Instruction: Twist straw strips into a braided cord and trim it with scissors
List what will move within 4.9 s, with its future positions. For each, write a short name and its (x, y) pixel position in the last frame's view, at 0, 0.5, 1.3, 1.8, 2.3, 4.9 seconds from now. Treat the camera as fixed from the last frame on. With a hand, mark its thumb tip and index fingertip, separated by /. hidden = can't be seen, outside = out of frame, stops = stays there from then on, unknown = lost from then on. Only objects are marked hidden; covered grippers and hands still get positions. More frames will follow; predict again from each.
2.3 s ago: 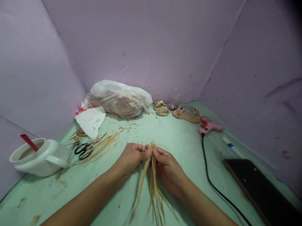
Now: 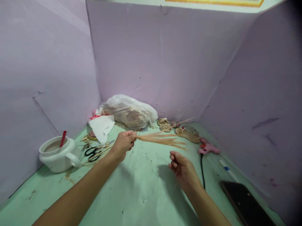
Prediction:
bundle of straw strips: (157, 138) (189, 159) (181, 158) (181, 160) (179, 162) hidden
left hand: (138, 133)/(133, 139) (159, 160)/(156, 167) (157, 160)/(160, 168) (140, 140)/(135, 147) (160, 162)/(162, 170) (201, 127)/(197, 124)
right hand: (172, 153)/(172, 153) (159, 160)/(157, 162) (158, 162)/(157, 167) (163, 158)/(161, 160) (163, 158)/(160, 158) unknown

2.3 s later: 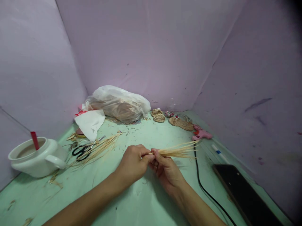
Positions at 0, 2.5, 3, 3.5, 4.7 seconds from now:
bundle of straw strips: (172, 152) hidden hidden hidden (163, 159)
thin white tape roll: hidden hidden hidden (168, 128) (151, 153)
left hand: (153, 154)/(155, 162) (194, 114)/(190, 112) unknown

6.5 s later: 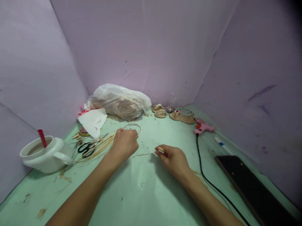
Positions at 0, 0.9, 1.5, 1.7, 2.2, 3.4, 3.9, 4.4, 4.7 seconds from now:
bundle of straw strips: (162, 151) (178, 128) (161, 133) (161, 134) (169, 150) (166, 151) (162, 157) (160, 161) (160, 163)
thin white tape roll: (132, 131) (118, 110) (144, 137) (146, 147) (145, 131) (142, 134) (140, 145) (143, 144) (144, 144)
left hand: (136, 136)/(136, 140) (118, 116)/(120, 123) (144, 139)/(142, 147) (147, 133)/(146, 147) (146, 139)/(147, 143) (139, 136)/(142, 139) (149, 139)/(149, 138) (144, 137)/(142, 143) (144, 136)/(142, 141)
right hand: (158, 151)/(156, 152) (166, 126)/(174, 136) (153, 137)/(150, 132) (151, 136)/(154, 141) (152, 132)/(150, 124) (161, 132)/(162, 137) (146, 137)/(153, 142) (144, 138)/(150, 144) (146, 137)/(155, 146)

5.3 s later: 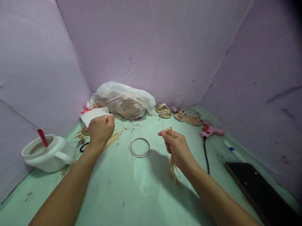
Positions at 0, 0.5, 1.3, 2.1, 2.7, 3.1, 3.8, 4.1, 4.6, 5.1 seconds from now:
bundle of straw strips: (173, 159) (173, 160) (172, 161) (168, 158) (166, 161) (167, 157) (164, 162) (170, 162) (171, 139) (167, 164)
thin white tape roll: (140, 148) (140, 147) (151, 139) (153, 135) (149, 130) (148, 126) (157, 129) (158, 130) (153, 145) (150, 128)
left hand: (111, 115)/(110, 126) (129, 153)/(136, 153) (146, 145)/(147, 147) (147, 150)/(152, 148) (143, 142)/(149, 146) (136, 134)/(146, 132) (156, 133)/(156, 137) (158, 137)/(156, 143) (150, 137)/(150, 145) (156, 136)/(160, 137)
right hand: (161, 131)/(159, 135) (162, 131)/(160, 135) (155, 135)/(152, 134) (160, 131)/(160, 126) (153, 136)/(152, 134) (159, 133)/(157, 132) (160, 131)/(158, 131) (162, 128)/(157, 134) (160, 136)/(153, 134) (149, 138)/(151, 139)

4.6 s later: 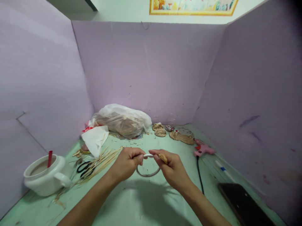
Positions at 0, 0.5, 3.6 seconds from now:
bundle of straw strips: (164, 159) (161, 184) hidden
thin white tape roll: (148, 165) (147, 150) hidden
left hand: (146, 157)/(146, 165) (151, 156)/(155, 157) unknown
right hand: (155, 156)/(149, 154) (145, 158)/(148, 159) unknown

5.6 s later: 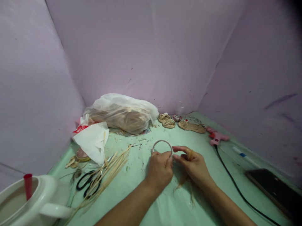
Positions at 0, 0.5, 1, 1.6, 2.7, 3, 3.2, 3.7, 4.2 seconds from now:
bundle of straw strips: (188, 175) (192, 182) (206, 199) outside outside outside outside outside (222, 222)
thin white tape roll: (162, 151) (170, 157) (158, 162) (164, 171) (180, 165) (184, 171) (184, 172) (179, 169) hidden
left hand: (170, 159)/(173, 166) (171, 157)/(174, 151) (165, 151)/(163, 149) (170, 157)/(169, 167) (191, 185)/(183, 164) (190, 182)/(184, 175) (188, 179)/(182, 173) (182, 176)/(179, 173) (188, 173)/(186, 189)
right hand: (174, 155)/(173, 150) (178, 154)/(178, 157) (189, 147)/(174, 161) (171, 198)/(169, 214) (183, 179)/(186, 192) (185, 180)/(185, 194) (186, 175)/(176, 194) (180, 179)/(176, 188) (192, 166)/(190, 182)

